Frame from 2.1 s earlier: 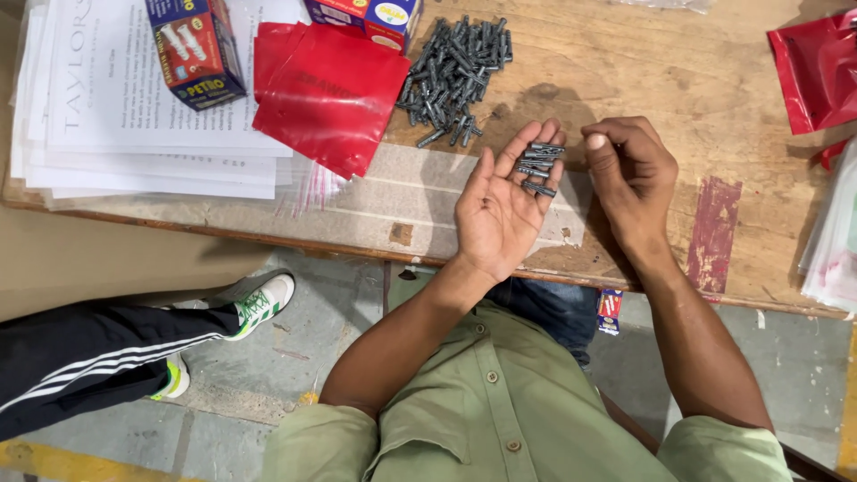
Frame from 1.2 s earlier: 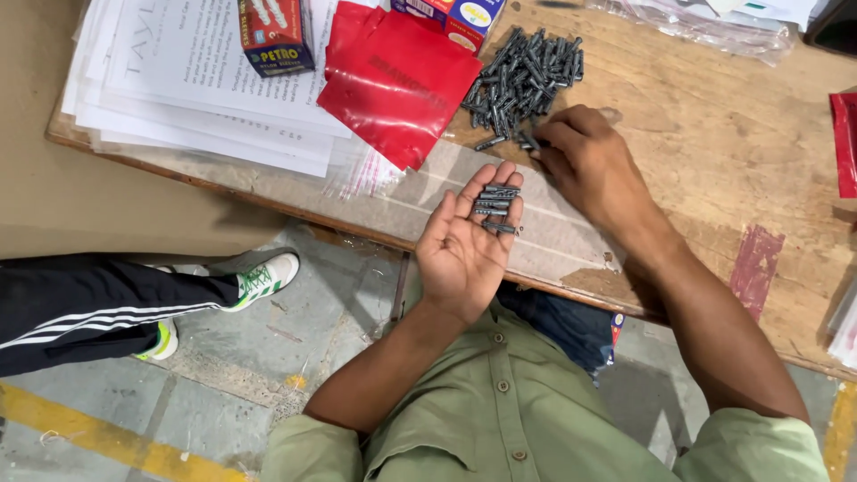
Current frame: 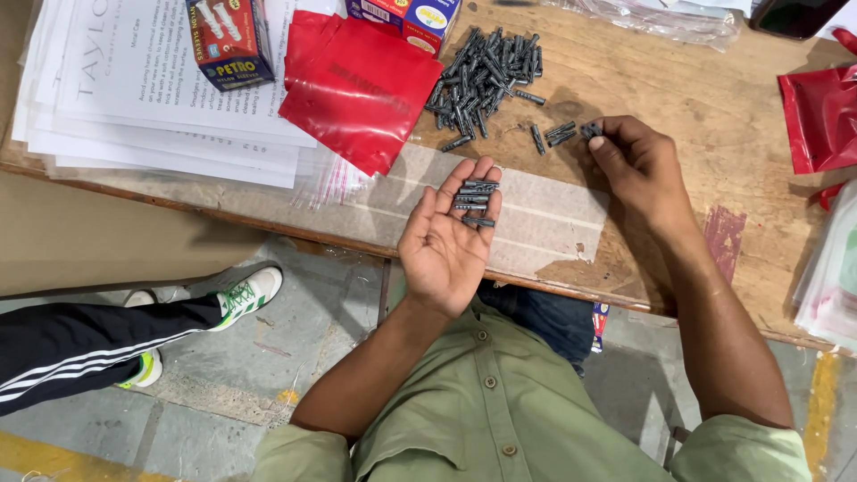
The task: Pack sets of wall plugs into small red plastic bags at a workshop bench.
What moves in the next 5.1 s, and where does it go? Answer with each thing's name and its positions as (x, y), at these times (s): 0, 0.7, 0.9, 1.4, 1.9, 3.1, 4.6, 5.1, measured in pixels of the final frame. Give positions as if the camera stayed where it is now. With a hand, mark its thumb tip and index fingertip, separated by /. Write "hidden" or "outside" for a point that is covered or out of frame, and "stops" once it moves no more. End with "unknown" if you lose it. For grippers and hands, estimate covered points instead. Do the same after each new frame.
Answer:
bunch of grey wall plugs: (475, 201) (482, 200) (485, 200) (484, 199) (485, 203) (485, 202) (492, 198) (495, 197)
small bunch of grey wall plugs: (589, 130) (601, 126) (601, 126) (592, 125) (567, 133) (570, 146) (604, 113) (639, 104)
left hand: (426, 189)/(470, 162) (431, 188)/(476, 161) (434, 187)/(480, 161) (434, 188)/(480, 162) (435, 189)/(482, 163) (435, 187)/(481, 163) (439, 184)/(488, 157) (446, 182)/(494, 157)
right hand: (592, 141)/(581, 137) (604, 134)/(595, 131) (602, 136)/(594, 132) (597, 136)/(590, 123) (579, 134)/(571, 120) (574, 159)/(598, 150) (617, 130)/(603, 128) (610, 122)/(603, 132)

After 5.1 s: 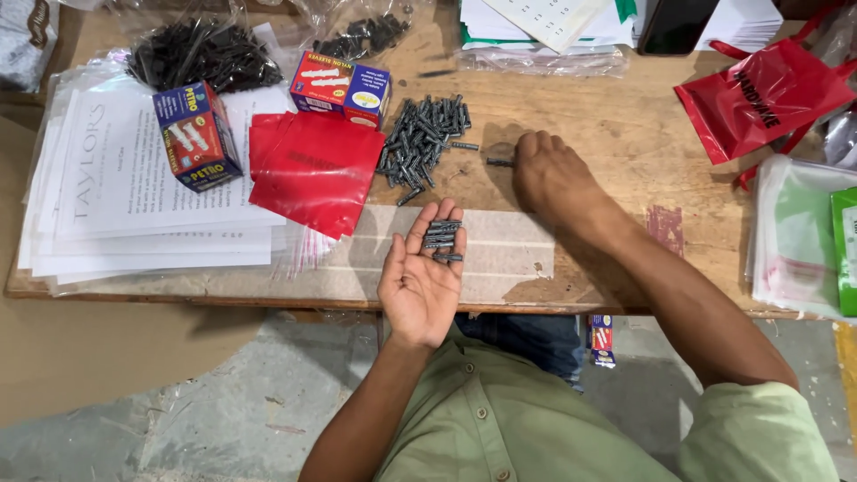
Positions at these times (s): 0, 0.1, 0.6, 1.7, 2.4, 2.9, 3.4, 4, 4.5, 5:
bunch of grey wall plugs: (442, 238) (443, 238) (449, 236) (447, 240) (509, 212) (504, 218) (488, 246) (453, 295) stops
small bunch of grey wall plugs: (551, 139) (557, 136) (584, 168) (497, 176) (570, 178) hidden hidden hidden hidden hidden
small bunch of grey wall plugs: hidden hidden hidden hidden hidden hidden hidden hidden (436, 210) (475, 193)
left hand: (395, 234)/(434, 204) (396, 234)/(435, 205) (401, 233)/(440, 205) (399, 234)/(438, 207) (463, 204)/(500, 180) (478, 205)/(498, 183) (462, 221)/(481, 213) (435, 259)/(454, 260) (435, 257)/(456, 257) (439, 256)/(459, 255)
right hand: (534, 157)/(531, 166) (557, 142)/(545, 157) (632, 145)/(577, 154) (509, 175)/(516, 167) (604, 153)/(567, 161) (563, 206)/(500, 184) (481, 158)/(479, 143) (439, 202)/(429, 186) (444, 213)/(434, 198) (478, 196)/(478, 184)

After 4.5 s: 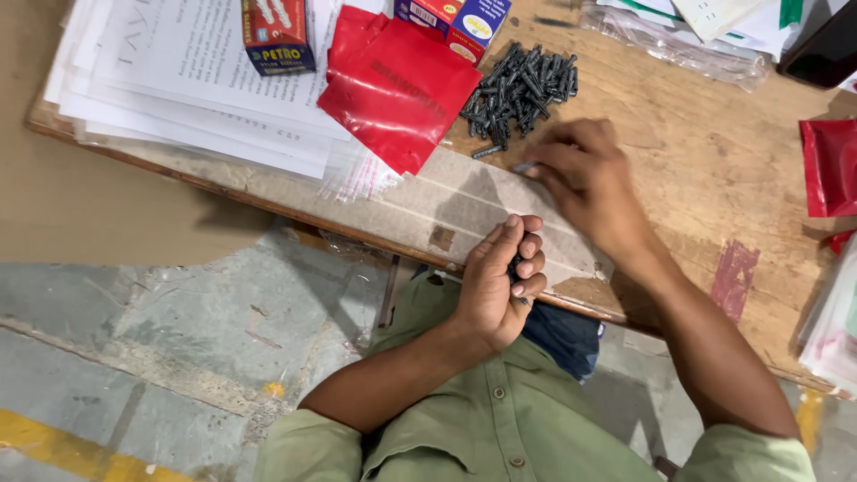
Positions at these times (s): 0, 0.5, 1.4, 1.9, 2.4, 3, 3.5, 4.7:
bunch of grey wall plugs: (514, 266) (518, 265) (584, 216) (596, 200) (611, 204) (650, 202) (682, 200) (752, 240)
small bunch of grey wall plugs: (525, 169) (571, 162) (676, 183) (675, 183) (680, 183) hidden hidden hidden
small red plastic bag: (402, 94) (402, 94) (402, 94) (402, 94) (402, 94) (402, 94) (402, 94) (655, 191)
left hand: (510, 220)/(532, 226) (514, 220)/(537, 226) (556, 173)/(597, 166) (558, 160)/(609, 140) (572, 167)/(620, 142) (697, 189)/(712, 194) (594, 97)/(574, 39) (634, 186)/(698, 163)
right hand: (532, 175)/(527, 155) (573, 167)/(577, 153) (738, 170)/(673, 164) (785, 181)/(679, 162) (789, 202)/(680, 161) (723, 201)/(669, 176) (715, 184)/(693, 149) (789, 231)/(781, 201)

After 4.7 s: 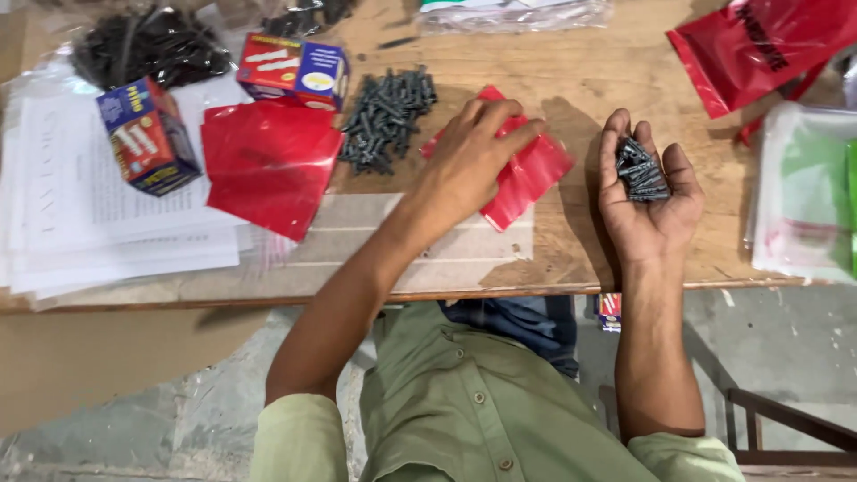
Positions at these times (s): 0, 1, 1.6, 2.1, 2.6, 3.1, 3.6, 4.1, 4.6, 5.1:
bunch of grey wall plugs: (641, 170) (618, 190) (574, 183) (584, 195) (604, 200) (617, 185) (613, 177) (600, 173) (610, 155) (605, 139)
small red plastic bag: (516, 163) (516, 150) (521, 145) (512, 132) (530, 138) (532, 144) (538, 142) (554, 123) (569, 112) (558, 106)
left hand: (504, 164)/(544, 124) (520, 157)/(516, 127) (533, 175)/(528, 141) (533, 168)/(523, 168) (542, 156)/(528, 159) (588, 173)/(583, 166) (585, 192)/(591, 170) (589, 171)/(591, 153) (606, 154)/(607, 137) (599, 147)/(599, 119)
right hand: (673, 149)/(647, 125) (627, 157)/(606, 157) (568, 148)/(551, 155) (575, 161)/(554, 172) (595, 169)/(565, 169) (617, 155)/(603, 165) (616, 147)/(602, 159) (611, 139)/(591, 130) (613, 124)/(589, 110) (622, 101)/(594, 98)

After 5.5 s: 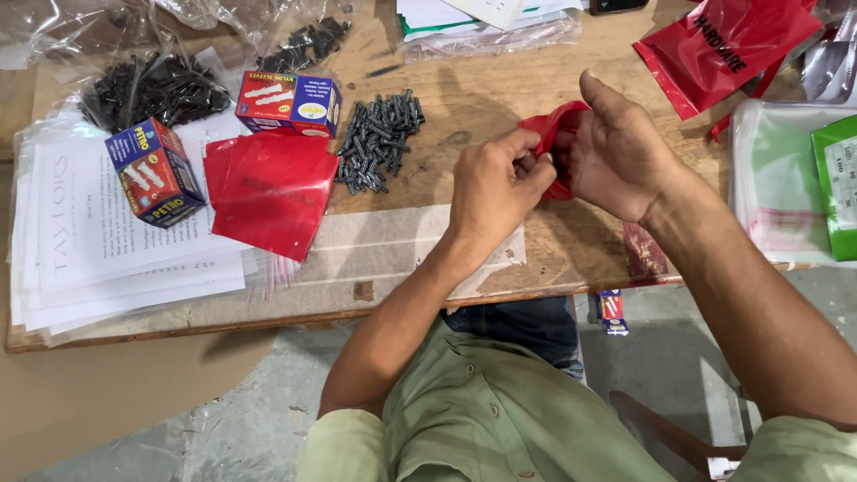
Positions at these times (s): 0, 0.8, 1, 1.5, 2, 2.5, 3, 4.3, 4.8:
small red plastic bag: (553, 141) (549, 157) (557, 156) (688, 87) (664, 95) stops
bunch of grey wall plugs: hidden hidden hidden hidden hidden hidden hidden (456, 200) (444, 213)
left hand: (544, 159)/(544, 148) (529, 135)/(532, 145) (534, 134)/(538, 139) (511, 208)/(514, 199) (448, 268)/(449, 257) (409, 269)/(408, 256) (410, 222)/(403, 192) (444, 197)/(457, 170) (402, 196)/(438, 177)
right hand: (590, 74)/(524, 124) (554, 216)/(559, 183) (560, 199)/(574, 170) (714, 72)/(754, 38) (490, 170)/(479, 150) (393, 221)/(381, 205) (442, 203)/(434, 191) (478, 193)/(474, 178) (480, 176)/(471, 164)

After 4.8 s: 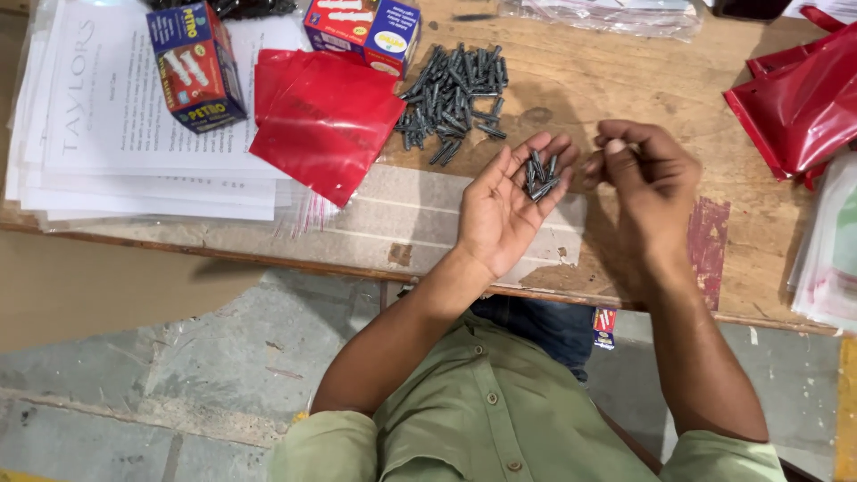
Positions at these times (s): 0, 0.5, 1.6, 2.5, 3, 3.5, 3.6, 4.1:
bunch of grey wall plugs: (541, 175) (460, 197) (480, 205) (434, 216) stops
small bunch of grey wall plugs: hidden (496, 126) (501, 117) (523, 150) (590, 141) hidden hidden hidden
left hand: (503, 145)/(546, 136) (417, 178)/(457, 154) (433, 185)/(473, 165) (386, 205)/(423, 180) stops
right hand: (606, 146)/(598, 130) (505, 146)/(505, 122) (524, 135)/(524, 106) (533, 158)/(532, 150) (615, 123)/(591, 114) (478, 165)/(456, 146) (492, 173)/(477, 156) (543, 172)/(554, 158)

